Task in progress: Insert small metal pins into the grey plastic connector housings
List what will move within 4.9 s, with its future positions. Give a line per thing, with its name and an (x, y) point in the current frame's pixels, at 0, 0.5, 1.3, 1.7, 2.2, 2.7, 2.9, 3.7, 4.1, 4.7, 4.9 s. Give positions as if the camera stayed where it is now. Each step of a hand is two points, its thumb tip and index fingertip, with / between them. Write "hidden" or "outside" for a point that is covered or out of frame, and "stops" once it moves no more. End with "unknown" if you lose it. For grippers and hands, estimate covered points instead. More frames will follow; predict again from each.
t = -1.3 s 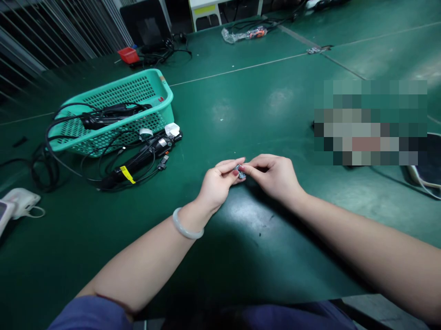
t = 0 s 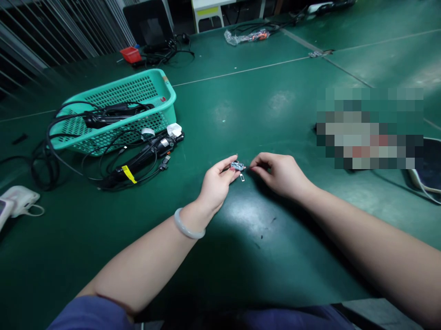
left hand: (235, 169)/(238, 157) (244, 175)/(243, 165) (231, 164)/(229, 159) (229, 164)/(228, 159) (236, 167)/(241, 163) (240, 170)/(247, 168) (229, 165)/(235, 161) (231, 166)/(232, 160) (237, 167)/(235, 162) (236, 168)/(235, 162) (231, 165)/(229, 160)
right hand: (254, 168)/(250, 169) (249, 167)/(243, 170) (251, 162)/(244, 159) (245, 165)/(244, 167) (252, 158)/(248, 163) (247, 166)/(244, 171) (250, 163)/(244, 166) (248, 166)/(245, 169) (248, 162)/(248, 163) (246, 163)/(244, 162) (242, 173)/(244, 168)

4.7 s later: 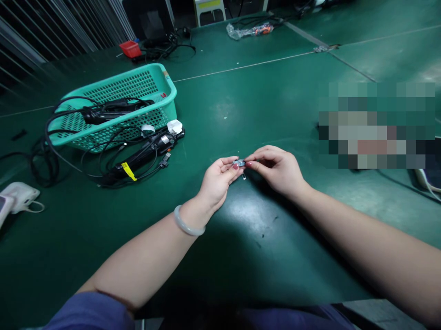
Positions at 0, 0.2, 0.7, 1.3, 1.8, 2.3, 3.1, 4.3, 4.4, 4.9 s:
grey plastic connector housing: (239, 163) (234, 160) (235, 162) (232, 161) (235, 162) (240, 165) (226, 160) hidden hidden hidden
grey plastic connector housing: hidden hidden hidden hidden hidden hidden hidden (162, 188) (178, 183) (230, 156)
flat slotted metal clip: (244, 176) (244, 176) (243, 173) (242, 170) (245, 170) (246, 165) hidden hidden hidden hidden
left hand: (238, 165)/(236, 160) (233, 163)/(231, 158) (232, 163)/(231, 158) (231, 164)/(230, 157) (233, 165)/(232, 158) (240, 168)/(238, 160) (222, 160)/(224, 154) (163, 187)/(167, 181) (180, 184)/(183, 177) (228, 153)/(232, 146)
right hand: (249, 161)/(246, 160) (244, 171)/(246, 166) (249, 173)/(237, 174) (245, 169)/(242, 169) (250, 167)/(249, 170) (251, 160)/(247, 164) (249, 161)/(245, 164) (247, 165)/(241, 164) (247, 165)/(240, 164) (255, 162)/(245, 162)

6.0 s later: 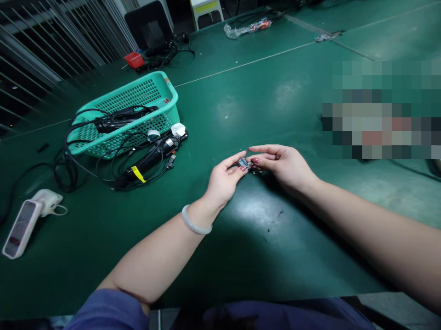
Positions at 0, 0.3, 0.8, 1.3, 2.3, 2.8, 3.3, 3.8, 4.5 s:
grey plastic connector housing: (244, 163) (246, 164) (247, 164) (248, 166) (234, 160) (236, 161) (242, 163) stops
left hand: (249, 168)/(247, 153) (250, 169)/(247, 155) (249, 166)/(248, 153) (254, 170)/(250, 152) (240, 162)/(239, 153) (240, 162)/(240, 153) (254, 166)/(242, 156) (250, 165)/(237, 159) (246, 165)/(241, 158)
right hand: (250, 159)/(249, 151) (249, 160)/(248, 148) (250, 159)/(248, 145) (250, 160)/(250, 146) (255, 162)/(254, 163) (254, 156)/(252, 161) (250, 160)/(248, 164) (254, 156)/(248, 160) (258, 163)/(258, 167)

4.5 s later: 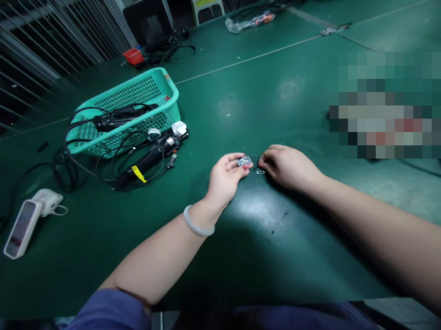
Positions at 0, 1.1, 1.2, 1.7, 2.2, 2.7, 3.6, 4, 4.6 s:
left hand: (249, 164)/(244, 157) (240, 159)/(237, 155) (243, 160)/(238, 156) (248, 160)/(241, 158) (259, 167)/(247, 161) stops
right hand: (262, 163)/(262, 167) (257, 168)/(254, 166) (254, 168)/(254, 169) (263, 158)/(260, 165) (252, 159)/(257, 164) (251, 160)/(256, 163) (253, 156)/(256, 162) (253, 157)/(255, 159) (255, 156)/(252, 158)

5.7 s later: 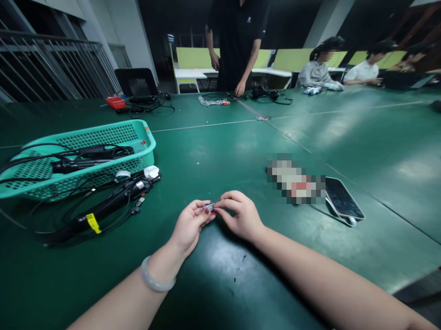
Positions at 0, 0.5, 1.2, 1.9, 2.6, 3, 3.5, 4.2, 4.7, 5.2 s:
grey plastic connector housing: (209, 208) (209, 206) (208, 205) (212, 209) (212, 208) (211, 208) (212, 207) (215, 213) (214, 211) (200, 206)
flat slotted metal clip: (226, 217) (226, 217) (226, 217) (223, 211) (227, 214) (225, 214) (226, 212) (219, 211) hidden hidden
left hand: (215, 208)/(209, 204) (215, 209)/(208, 203) (210, 207)/(207, 202) (217, 213)/(212, 204) (215, 211)/(211, 203) (216, 211)/(210, 203) (215, 211)/(211, 203) (222, 216)/(216, 208) (220, 213)/(215, 205) (196, 206)/(195, 205)
right hand: (216, 208)/(213, 209) (214, 208)/(212, 210) (232, 222)/(229, 220) (226, 206)/(225, 211) (230, 212)/(226, 214) (230, 208)/(222, 211) (230, 211)/(228, 212) (223, 207)/(219, 211) (223, 207)/(217, 210) (221, 203)/(218, 206)

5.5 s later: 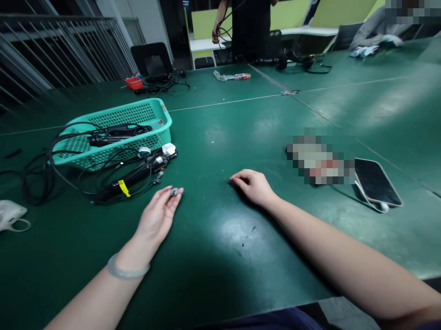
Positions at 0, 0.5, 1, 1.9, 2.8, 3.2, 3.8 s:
grey plastic connector housing: hidden hidden hidden (210, 177) (215, 181) (220, 183) (225, 186)
left hand: (171, 192)/(171, 190) (157, 208)/(154, 206) (152, 204)/(153, 201) (211, 175)/(209, 173) (220, 186)/(219, 173) (227, 188)/(225, 174) (230, 191)/(229, 174)
right hand: (234, 179)/(230, 182) (233, 179)/(229, 183) (232, 181)/(229, 184) (222, 194)/(219, 185) (229, 181)/(227, 181) (225, 183)/(229, 184) (225, 184)/(230, 186)

